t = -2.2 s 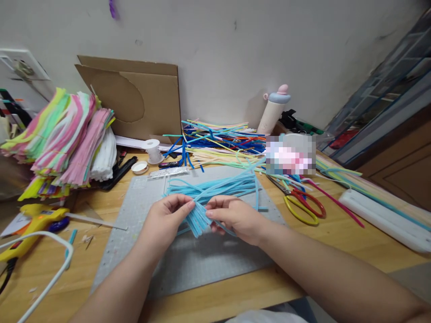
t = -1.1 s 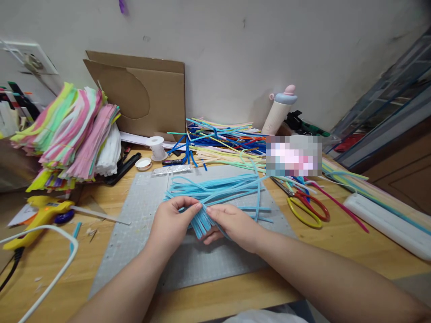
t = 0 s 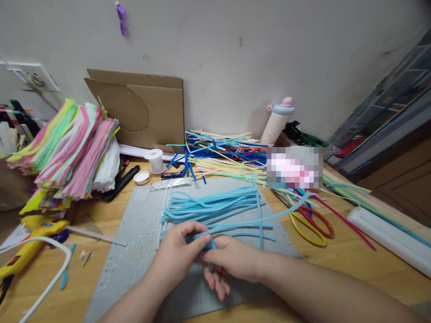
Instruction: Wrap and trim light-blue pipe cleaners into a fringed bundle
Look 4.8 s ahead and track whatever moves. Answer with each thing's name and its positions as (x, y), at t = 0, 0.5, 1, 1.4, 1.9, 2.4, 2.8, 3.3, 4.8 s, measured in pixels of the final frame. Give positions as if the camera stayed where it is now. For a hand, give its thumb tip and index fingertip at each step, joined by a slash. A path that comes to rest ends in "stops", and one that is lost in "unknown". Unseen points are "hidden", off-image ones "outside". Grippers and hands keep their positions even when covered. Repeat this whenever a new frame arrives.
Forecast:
light-blue fringed pipe cleaner bundle: (206, 244) (197, 237) (201, 254) (208, 248) (208, 246) (208, 249) (209, 271) (209, 268) (214, 271)
left hand: (209, 235)/(208, 235) (199, 219)/(195, 222) (207, 233)/(204, 236) (208, 235)/(207, 230) (198, 246)/(206, 241) (203, 261)/(212, 245) (196, 271)/(206, 254) (198, 267)/(205, 252) (187, 290)/(213, 266)
right hand: (196, 259)/(206, 277) (205, 230)/(208, 235) (214, 254)/(229, 262) (215, 238)/(212, 237) (218, 246)/(221, 249) (219, 256)/(220, 251) (226, 251)/(212, 251) (221, 234)/(219, 233) (228, 261)/(227, 266)

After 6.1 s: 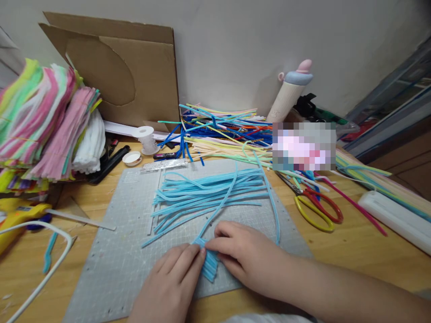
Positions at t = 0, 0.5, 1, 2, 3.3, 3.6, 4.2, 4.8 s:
light-blue fringed pipe cleaner bundle: (208, 259) (211, 258) (211, 257) (209, 258) (193, 256) (192, 256) (192, 258) (195, 252)
left hand: (183, 274)/(205, 253) (181, 275)/(213, 252) (185, 273)/(214, 250) (183, 280)/(213, 254) (226, 315)/(223, 262) (226, 318)/(223, 264) (226, 321)/(223, 264) (225, 319)/(225, 258)
right hand: (221, 255)/(208, 254) (229, 251)/(224, 254) (230, 251)/(228, 258) (226, 259)/(225, 264) (220, 256)/(198, 255) (215, 257)/(191, 255) (212, 259)/(192, 256) (203, 235)/(200, 239)

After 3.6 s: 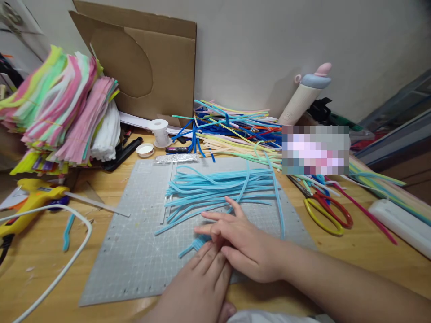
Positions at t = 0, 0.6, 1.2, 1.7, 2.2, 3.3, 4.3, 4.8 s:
left hand: (236, 306)/(232, 256) (237, 309)/(233, 256) (235, 307)/(236, 250) (235, 308)/(237, 253) (227, 307)/(233, 248) (233, 311)/(236, 253) (232, 312)/(237, 253) (229, 310)/(235, 254)
right hand: (229, 248)/(206, 244) (225, 249)/(207, 245) (216, 227)/(213, 230) (212, 227)/(214, 232) (213, 226)/(214, 232) (208, 232)/(206, 236) (212, 229)/(207, 231) (215, 225)/(214, 229)

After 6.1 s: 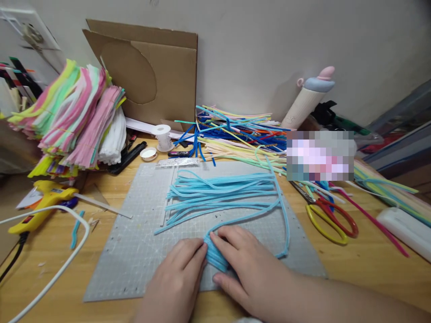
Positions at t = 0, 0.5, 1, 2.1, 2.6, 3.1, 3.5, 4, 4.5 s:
light-blue fringed pipe cleaner bundle: (215, 255) (217, 252) (221, 254) (224, 248) stops
left hand: (200, 264)/(211, 247) (220, 291)/(218, 239) (224, 287)/(224, 240) (246, 313)/(235, 242) (242, 303)/(236, 243) (245, 305)/(236, 242) (244, 303)/(235, 242) (246, 308)/(234, 243) (244, 306)/(235, 242)
right hand: (219, 271)/(208, 241) (229, 262)/(214, 246) (241, 265)/(226, 249) (244, 247)/(243, 251) (244, 246)/(243, 250) (243, 244)/(243, 249) (247, 248)/(248, 252) (251, 248)/(253, 254) (246, 250)/(243, 251)

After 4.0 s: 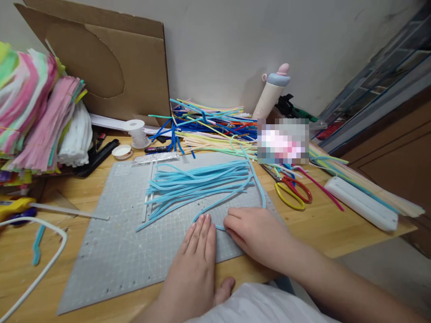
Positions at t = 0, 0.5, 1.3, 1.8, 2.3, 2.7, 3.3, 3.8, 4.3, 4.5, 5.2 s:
light-blue fringed pipe cleaner bundle: (207, 232) (207, 232) (207, 231) (206, 232) (209, 243) (210, 236) (197, 234) (194, 229) (198, 232) stops
left hand: (230, 280)/(216, 226) (228, 279)/(216, 225) (229, 280)/(216, 226) (225, 278)/(214, 229) (216, 269)/(209, 226) (217, 271)/(213, 227) (198, 253)/(218, 230) (201, 281)/(221, 236) (198, 286)/(222, 243) (199, 285)/(222, 244) (196, 278)/(214, 239)
right hand: (230, 228)/(232, 232) (226, 230)/(224, 231) (221, 234)/(216, 229) (213, 232)/(218, 231) (212, 230)/(213, 232) (240, 202)/(231, 201) (221, 209)/(221, 211) (239, 222)/(232, 223) (217, 222)/(214, 223) (214, 223)/(212, 225) (223, 247)/(221, 250)

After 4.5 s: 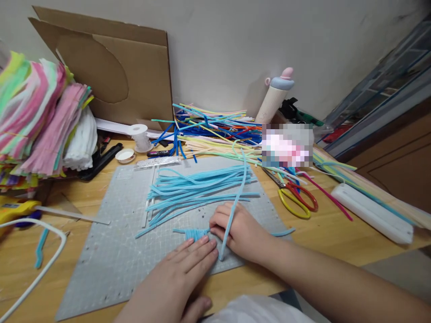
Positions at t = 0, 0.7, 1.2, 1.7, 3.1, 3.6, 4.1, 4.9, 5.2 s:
left hand: (198, 295)/(223, 254) (195, 287)/(215, 247) (197, 283)/(217, 259) (198, 279)/(213, 254) (202, 275)/(217, 257) (200, 274)/(216, 255) stops
right hand: (214, 230)/(213, 232) (224, 256)/(221, 260) (219, 257)/(216, 259) (216, 259)/(214, 261) (216, 271)/(212, 260) (216, 263)/(214, 264) (215, 266)/(212, 265) (217, 269)/(217, 269) (216, 264)/(217, 268)

